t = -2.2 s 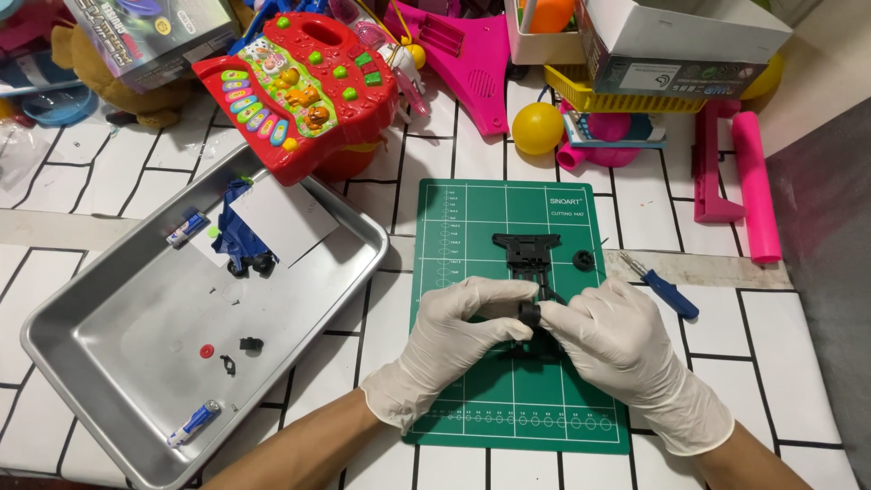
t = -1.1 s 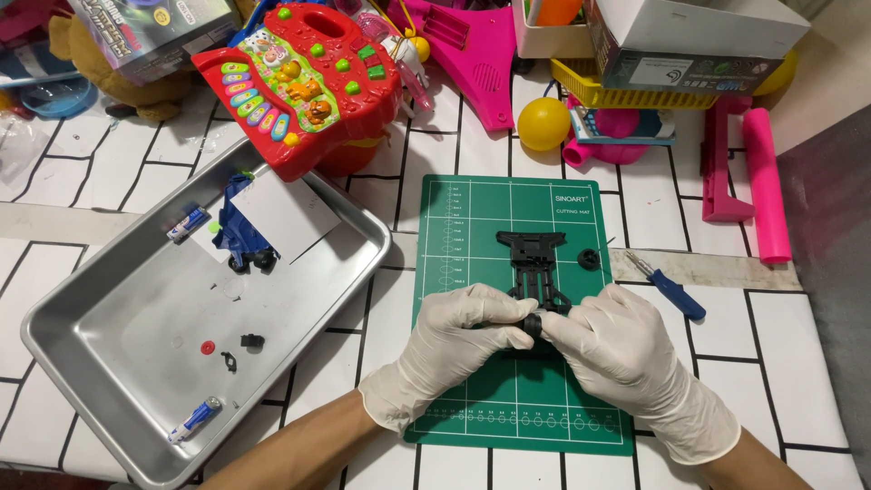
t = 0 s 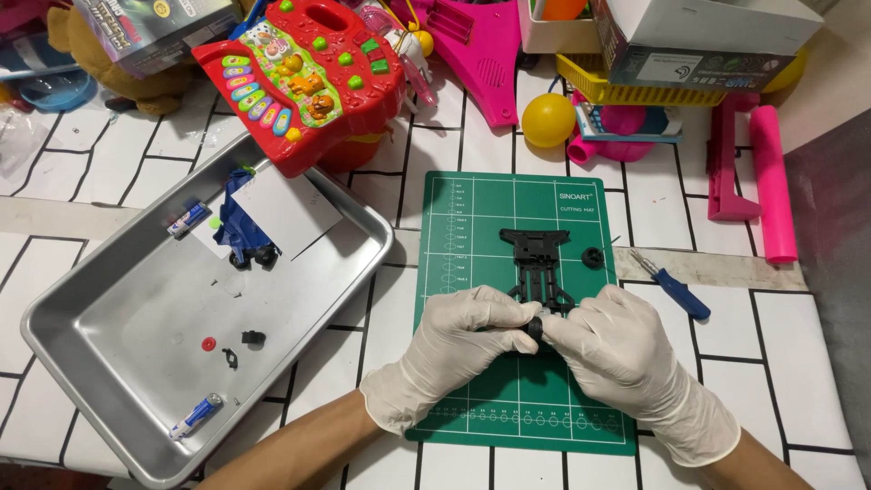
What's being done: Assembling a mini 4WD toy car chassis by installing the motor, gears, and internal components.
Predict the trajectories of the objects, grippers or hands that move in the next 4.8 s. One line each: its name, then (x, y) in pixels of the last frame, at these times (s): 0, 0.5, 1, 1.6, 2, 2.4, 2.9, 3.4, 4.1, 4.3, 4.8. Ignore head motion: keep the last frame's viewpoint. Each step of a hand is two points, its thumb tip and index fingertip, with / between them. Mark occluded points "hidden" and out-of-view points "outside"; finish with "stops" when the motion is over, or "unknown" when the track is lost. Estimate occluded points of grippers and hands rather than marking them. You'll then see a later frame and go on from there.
black toy wheel: (535, 328) (535, 327) (534, 317) (533, 310) (535, 303) (592, 282) stops
left hand: (534, 349)/(528, 324) (537, 350)/(531, 317) (537, 340)/(531, 303) (540, 326)/(534, 289) (538, 325)/(536, 284) (521, 298)/(529, 278) (512, 296)/(524, 268) (216, 219)/(231, 233) (206, 235)/(221, 204) (208, 225)/(220, 210) (183, 203)/(190, 196)
right hand: (556, 316)/(548, 326) (555, 318)/(547, 328) (547, 317)/(544, 314) (555, 306)/(548, 304) (576, 315)/(579, 297) (600, 268)/(606, 268) (593, 268)/(603, 260) (634, 247)/(655, 230) (630, 250)/(639, 240) (635, 250)/(641, 239) (653, 244)/(651, 237)

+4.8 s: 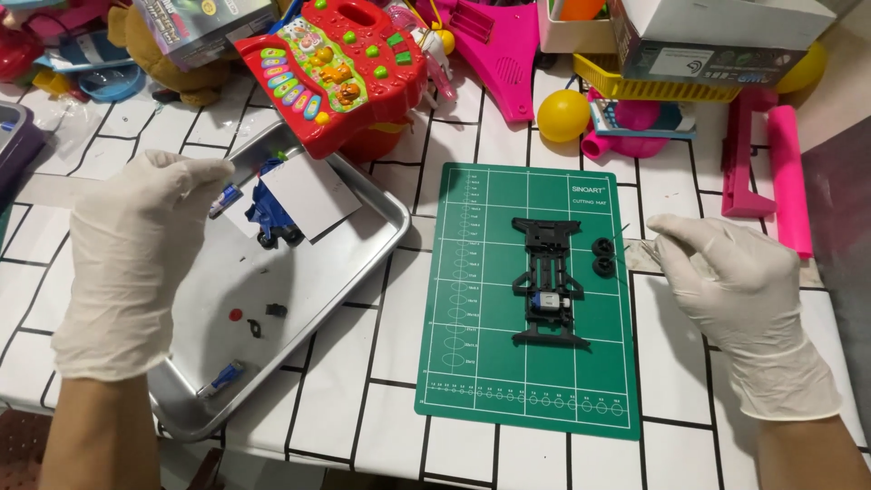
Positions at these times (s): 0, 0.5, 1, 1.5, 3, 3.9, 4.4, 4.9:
black toy car chassis: (548, 282) (548, 282) (548, 282) (548, 282) (551, 277) (542, 253) (534, 250) (534, 242)
thin metal axle: hidden hidden hidden (593, 292) (578, 314) (566, 299) (560, 294) (555, 290)
left hand: (222, 177)/(228, 171) (538, 309)/(553, 287) (560, 303)/(580, 303) (564, 307)/(582, 304) (561, 314)/(542, 219) (554, 295)/(546, 240) (547, 279)/(523, 219) (543, 283)/(519, 215)
right hand: (661, 232)/(658, 223) (614, 269)/(620, 245) (614, 259)/(609, 252) (629, 295)/(611, 292) (606, 312)/(594, 311) (596, 294)/(579, 293) (589, 290)/(573, 287) (587, 293)/(570, 280)

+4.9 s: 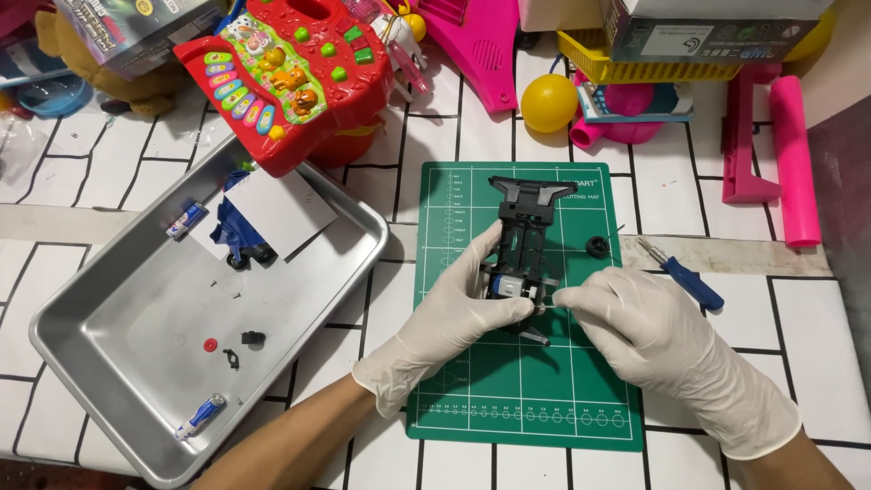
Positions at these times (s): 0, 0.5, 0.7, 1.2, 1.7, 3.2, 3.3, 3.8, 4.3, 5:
left hand: (532, 305)/(505, 223) (530, 304)/(517, 224) (529, 303)/(516, 223) (541, 315)/(515, 226) (533, 312)/(516, 222) (529, 307)/(517, 232) (527, 308)/(516, 232) (526, 306)/(515, 234) (518, 289)/(508, 221) (524, 294)/(510, 222)
right hand: (581, 306)/(563, 294) (569, 307)/(557, 300) (566, 308)/(557, 298) (562, 304)/(551, 304) (562, 302)/(549, 302) (551, 305)/(538, 311) (551, 300)/(539, 305) (547, 299)/(538, 313) (549, 291)/(544, 295) (562, 312)/(552, 288)

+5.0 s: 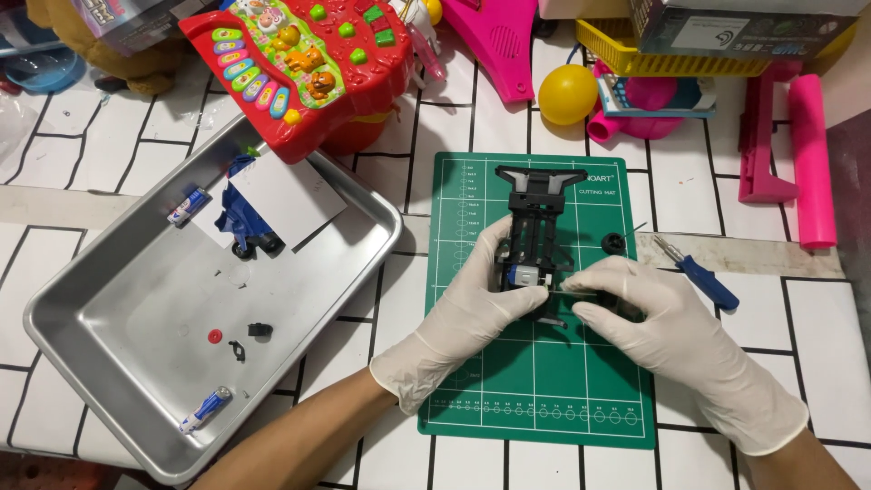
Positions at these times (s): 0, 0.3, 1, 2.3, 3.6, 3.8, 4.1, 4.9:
black toy wheel: (608, 298) (607, 288) (601, 296) (588, 292) (576, 296) stops
right hand: (579, 310)/(569, 285) (602, 297)/(580, 278) (596, 317)/(592, 288) (586, 307)/(579, 280) (569, 313)/(565, 284) stops

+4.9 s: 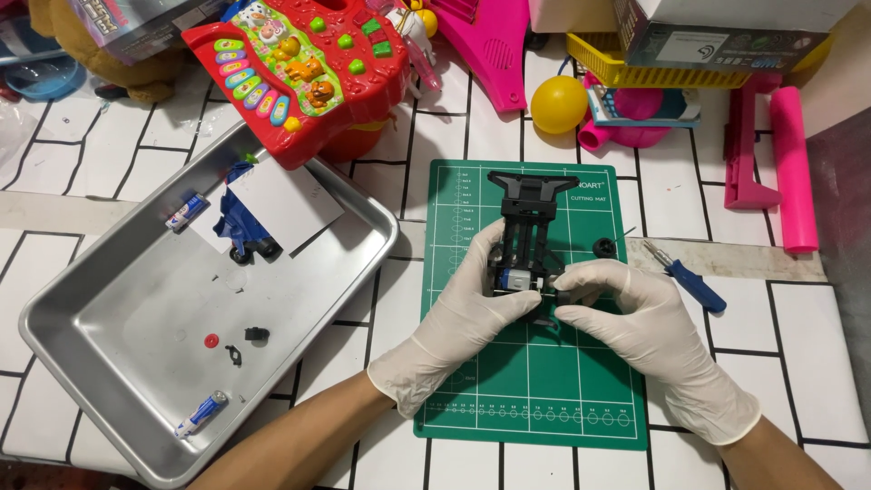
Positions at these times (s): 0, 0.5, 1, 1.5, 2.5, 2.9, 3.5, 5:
left hand: (543, 301)/(521, 219) (544, 301)/(522, 219) (544, 298)/(521, 217) (526, 269)/(522, 219) (509, 264)/(515, 223) (542, 302)/(519, 223) (550, 305)/(521, 226) (556, 306)/(528, 232)

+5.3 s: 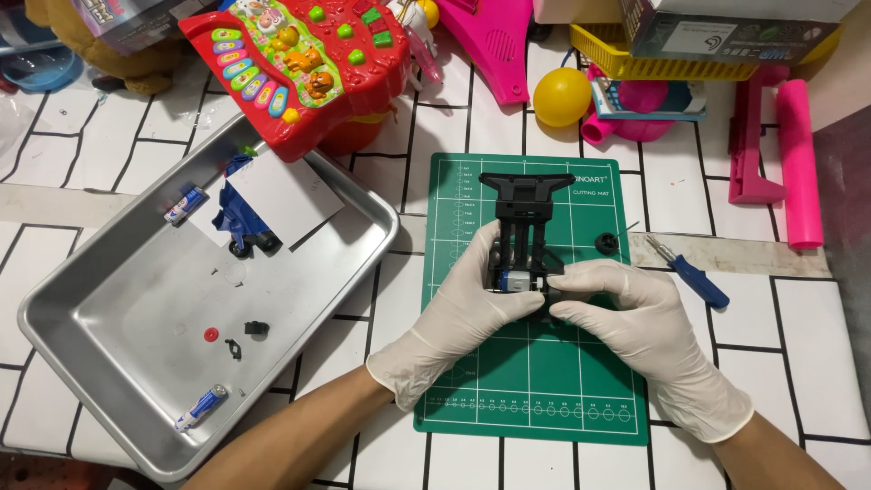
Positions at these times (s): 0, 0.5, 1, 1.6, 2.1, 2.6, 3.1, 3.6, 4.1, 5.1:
black toy car chassis: (521, 245) (523, 244) (524, 238) (561, 246) (643, 225) (709, 199) (606, 242) (584, 250) (585, 247) (585, 235)
small green gear: hidden hidden (545, 283) (578, 294) hidden hidden hidden hidden hidden hidden
black toy wheel: (240, 248) (240, 248) (240, 248) (240, 248) (240, 248) (240, 248) (240, 248) (238, 240) (467, 296) (530, 284)
left hand: (555, 302)/(528, 226) (561, 302)/(532, 227) (531, 269)/(521, 212) (571, 286)/(563, 219) (626, 275)/(620, 201) (579, 298)/(598, 260) (229, 260)/(212, 229) (247, 255)/(224, 214) (487, 319)/(488, 277) (540, 299)/(537, 263)
right hand: (554, 312)/(554, 277) (553, 310)/(556, 278) (557, 299)/(561, 263) (568, 278)/(577, 215) (623, 245)/(631, 216) (685, 231)/(697, 192) (589, 283)/(598, 240) (565, 280)/(577, 240) (565, 277)/(578, 239) (566, 267)/(579, 235)

